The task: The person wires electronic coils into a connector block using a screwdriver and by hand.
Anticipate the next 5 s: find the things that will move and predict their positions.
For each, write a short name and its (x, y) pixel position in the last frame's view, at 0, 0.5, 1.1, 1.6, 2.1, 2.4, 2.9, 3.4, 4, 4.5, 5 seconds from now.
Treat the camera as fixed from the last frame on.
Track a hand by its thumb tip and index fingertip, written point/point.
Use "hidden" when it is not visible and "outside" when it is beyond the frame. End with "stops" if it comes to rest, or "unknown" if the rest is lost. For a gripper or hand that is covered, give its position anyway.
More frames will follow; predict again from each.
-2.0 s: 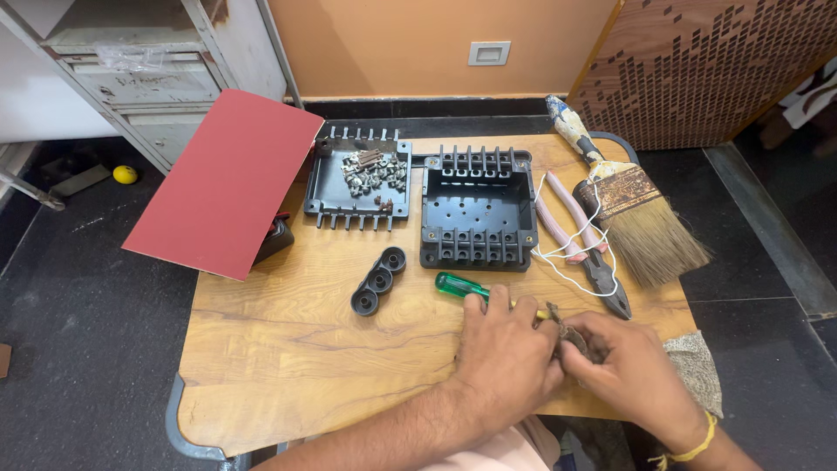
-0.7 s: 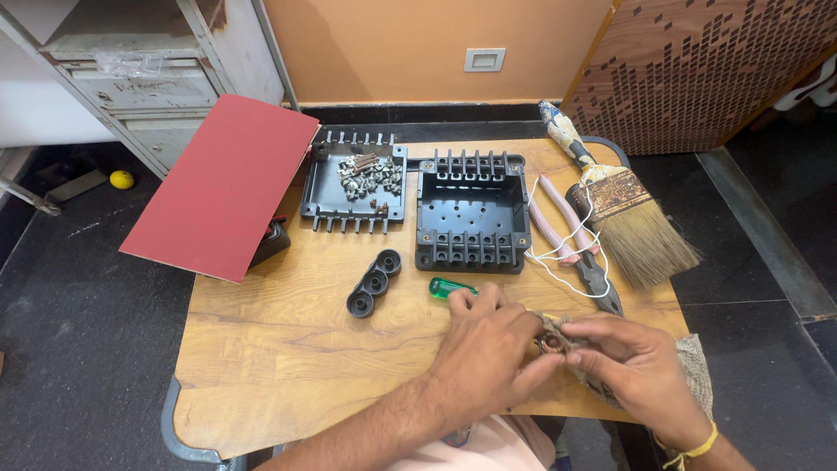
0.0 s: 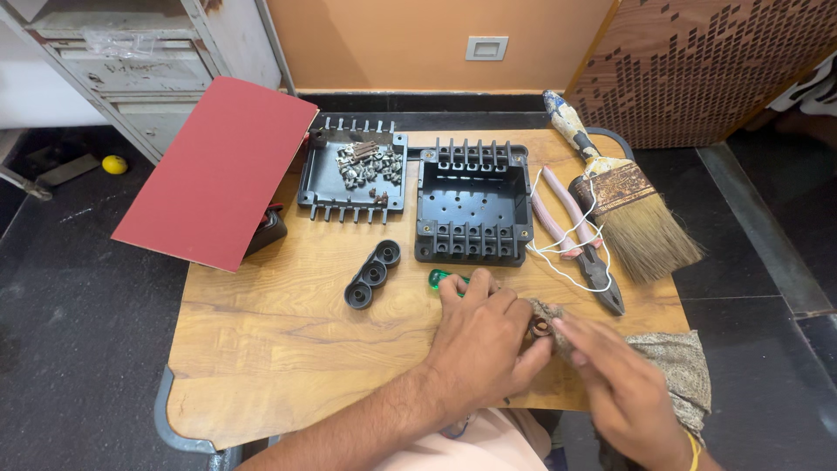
grey-brown cloth rag: (667, 366) (621, 347) (680, 363) (668, 363) (669, 362) (678, 351) (596, 362) (642, 363) (644, 368) (593, 383) (642, 368)
copper toroidal coil: (540, 327) (549, 346) (541, 361) stops
copper toroidal coil: hidden hidden hidden hidden hidden hidden (469, 334) (452, 360) (474, 327) (475, 334) (467, 337)
left hand: (544, 346)/(518, 325) (541, 364)/(528, 338) (504, 355)/(498, 330) (505, 348)/(504, 327) (510, 349)/(501, 326) (512, 352)/(508, 328) (467, 331)/(436, 311) (471, 375)/(436, 338) (481, 363)/(457, 334) (489, 350)/(454, 323) (482, 355)/(455, 333)
right hand: (579, 356)/(562, 325) (627, 337)/(623, 315) (564, 323)/(557, 306) (517, 337)/(521, 312) (523, 325)/(522, 314) (541, 335)/(541, 328) (549, 295)/(540, 281) (482, 361)/(451, 335) (497, 339)/(494, 327) (529, 309)/(546, 276) (514, 346)/(469, 333)

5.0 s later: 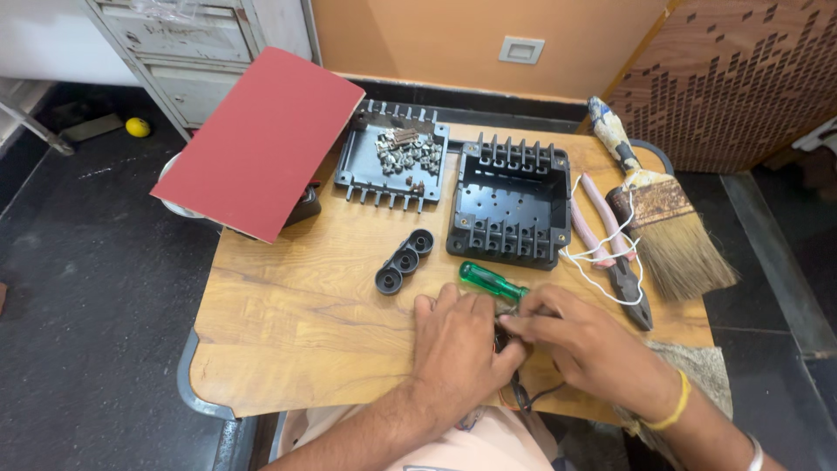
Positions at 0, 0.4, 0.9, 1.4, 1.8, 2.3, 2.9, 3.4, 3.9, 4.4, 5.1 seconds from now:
grey-brown cloth rag: (691, 375) (695, 377) (690, 377) (685, 379) (650, 411) (747, 469) (655, 460) (591, 453) stops
left hand: (517, 346)/(489, 322) (514, 344)/(486, 328) (512, 347)/(490, 326) (510, 347)/(489, 327) (514, 339)/(487, 326) (516, 331)/(488, 319) (519, 316)/(497, 314) (510, 339)/(500, 314) (506, 337)/(495, 314) (507, 335)/(493, 313) (519, 336)/(516, 320)
right hand: (549, 341)/(507, 323) (559, 334)/(520, 316) (528, 326)/(514, 304) (517, 331)/(506, 322) (572, 299)/(560, 284) (650, 383)/(637, 368) outside/(563, 466) (553, 346)/(552, 316) (523, 335)/(529, 301) (530, 332)/(538, 304) (530, 331)/(551, 303)

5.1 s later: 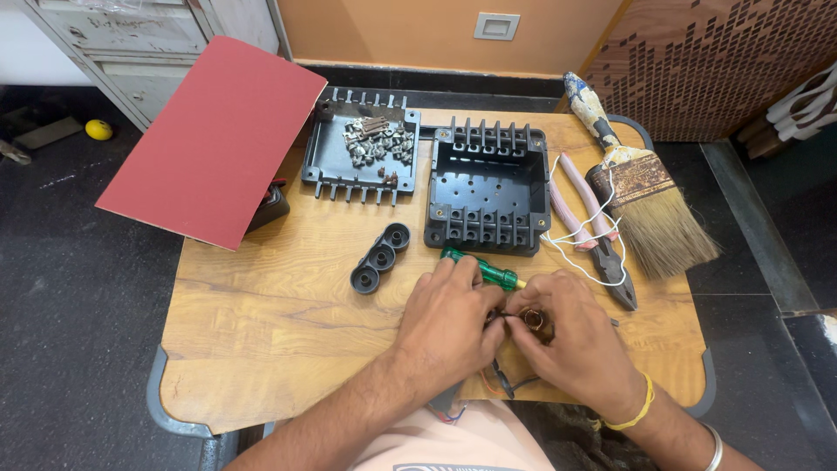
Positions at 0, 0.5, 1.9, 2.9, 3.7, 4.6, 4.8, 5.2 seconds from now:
right hand: (510, 319)/(529, 290) (530, 319)/(560, 290) (531, 317)/(552, 297) (523, 321)/(551, 293) (523, 319)/(554, 294) (519, 321)/(549, 292) (520, 321)/(547, 293) (514, 322)/(544, 304)

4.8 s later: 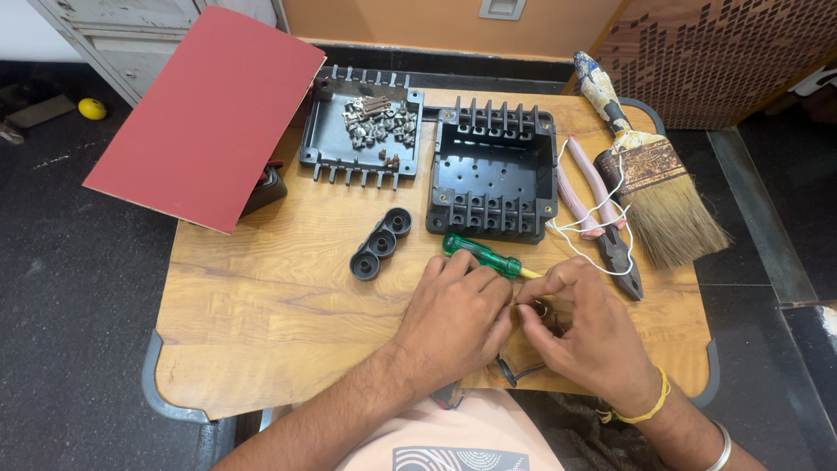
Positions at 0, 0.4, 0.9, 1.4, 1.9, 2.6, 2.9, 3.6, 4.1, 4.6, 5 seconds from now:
copper toroidal coil: hidden hidden hidden (558, 337) (558, 337) (574, 335) (579, 333) (576, 334) (579, 336) stops
left hand: (504, 313)/(498, 304) (504, 316)/(501, 303) (505, 316)/(502, 303) (502, 313)/(497, 304) (507, 313)/(501, 304) (542, 325)/(541, 303) (527, 331)/(530, 305) (546, 330)/(540, 316) (540, 329)/(535, 318) (530, 336)/(534, 324) (533, 332)/(536, 319)
right hand: (525, 309)/(555, 282) (519, 310)/(551, 293) (518, 311)/(550, 295) (664, 281)/(687, 271) (613, 331)/(621, 315) (561, 343)/(578, 315) (564, 342)/(578, 313) (556, 330)/(568, 326) (560, 332)/(568, 320) stops

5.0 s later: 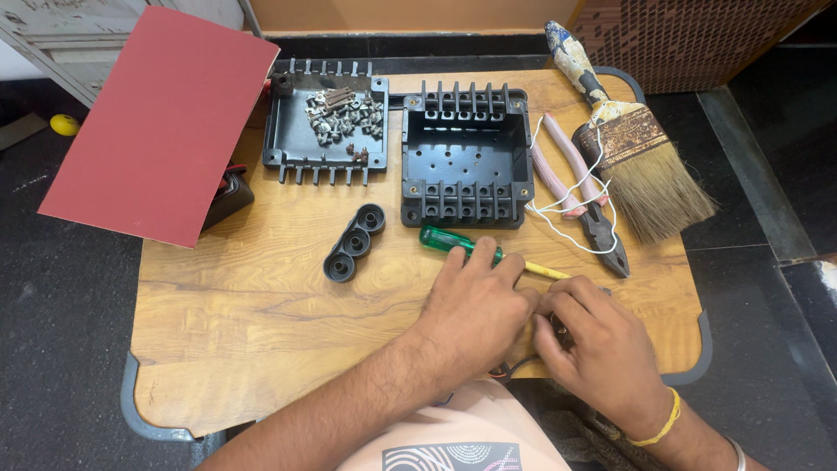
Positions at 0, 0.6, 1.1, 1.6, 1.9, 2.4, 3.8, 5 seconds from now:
black three-cup coil holder: (354, 242) (354, 242) (354, 242) (354, 242) (354, 242) (354, 242) (351, 240) (531, 283)
left hand: (514, 321)/(516, 307) (510, 324)/(511, 310) (514, 321)/(516, 306) (519, 322)/(521, 304) (517, 319)/(519, 305) (518, 315)/(523, 300) (350, 264)/(347, 244) (505, 307)/(520, 259)
right hand: (539, 323)/(543, 308) (539, 323)/(541, 304) (552, 341)/(558, 309) (554, 340)/(558, 312) (553, 341)/(558, 313) (553, 341)/(558, 313) (604, 297)/(608, 280) (553, 322)/(559, 270)

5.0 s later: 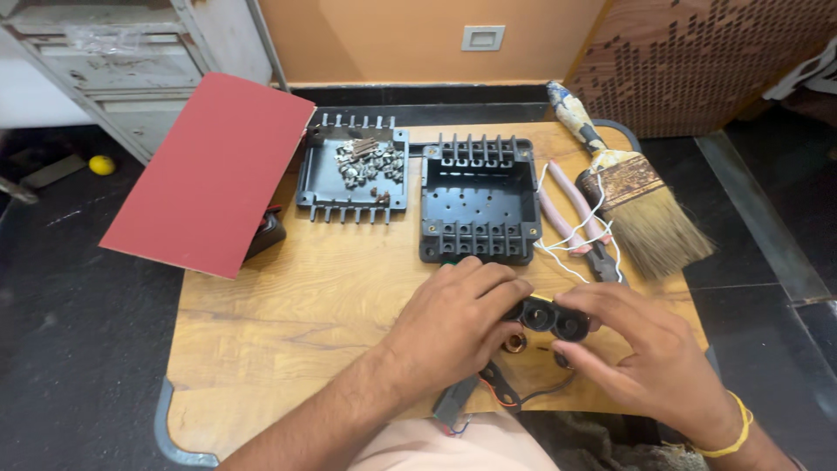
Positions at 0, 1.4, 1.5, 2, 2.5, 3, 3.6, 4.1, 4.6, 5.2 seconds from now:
green-handled screwdriver with yellow shaft: (536, 294) (432, 286) (390, 288) (359, 297) stops
black three-cup coil holder: (539, 315) (636, 319) (638, 319) (610, 318) (599, 312) (567, 297) (570, 310) (533, 311) stops
grey module wired to black plate: (454, 400) (454, 400) (454, 400) (454, 400) (454, 400) (454, 400) (456, 361) (472, 346) (497, 320) (463, 326)
left hand: (515, 335)/(528, 290) (372, 327)/(375, 292) (340, 325)/(332, 302) (313, 318)/(302, 298) (328, 327)/(315, 290) (472, 441)/(431, 365) (461, 379)/(446, 355) (479, 365)/(462, 338) (500, 334)/(476, 313) (477, 339)/(456, 322)
right hand: (560, 351)/(564, 301) (661, 312)/(650, 266) (665, 304)/(639, 267) (613, 300)/(576, 270) (624, 310)/(611, 273) (591, 322)/(600, 282) (597, 342)/(601, 290) (569, 335)/(574, 289) (530, 394)/(553, 332) (580, 386)/(592, 334)

